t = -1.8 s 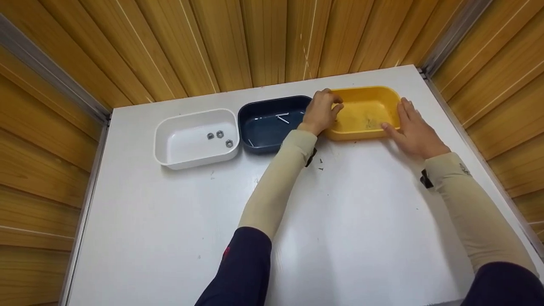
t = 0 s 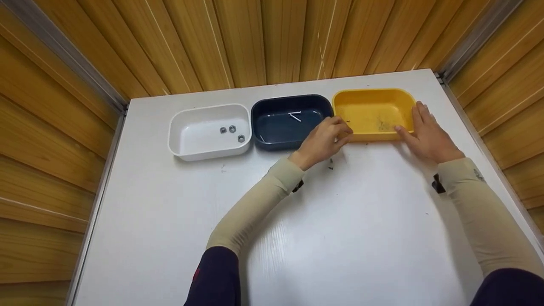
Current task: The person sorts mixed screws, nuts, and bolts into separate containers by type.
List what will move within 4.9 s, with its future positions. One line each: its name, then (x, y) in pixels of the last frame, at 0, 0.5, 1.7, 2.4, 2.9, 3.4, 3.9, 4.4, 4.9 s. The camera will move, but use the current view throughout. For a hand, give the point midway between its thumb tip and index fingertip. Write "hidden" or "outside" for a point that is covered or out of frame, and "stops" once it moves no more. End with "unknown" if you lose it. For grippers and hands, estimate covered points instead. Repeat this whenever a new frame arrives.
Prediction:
small dark screw: (331, 167) (331, 167) hidden (333, 169) (335, 168) (340, 163) (345, 153) (349, 145) (353, 134)
left hand: (356, 140) (349, 156) (337, 171) (338, 172) (339, 171) (343, 166) (350, 160) (354, 149) (358, 138)

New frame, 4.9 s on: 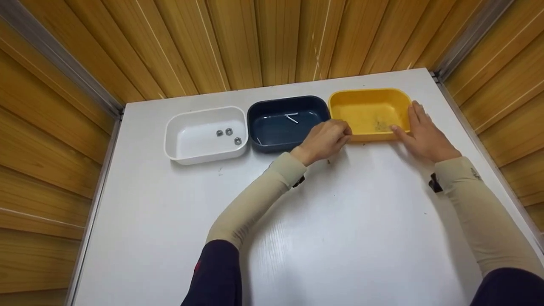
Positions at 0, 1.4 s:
left hand: (355, 139) (366, 113)

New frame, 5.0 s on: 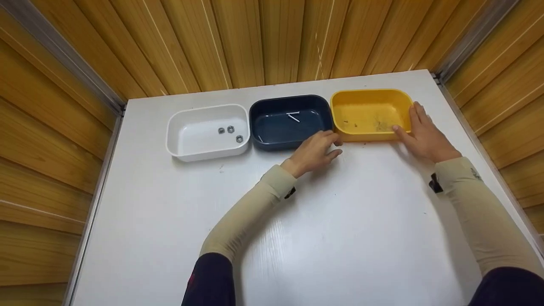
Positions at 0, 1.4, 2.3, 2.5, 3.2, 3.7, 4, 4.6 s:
small dark screw: hidden hidden (331, 160) (332, 160) (342, 152) (348, 145) (351, 138) (355, 125)
left hand: (346, 151) (335, 163) (335, 164) (336, 163) (346, 155) (353, 147) (356, 141) (360, 128)

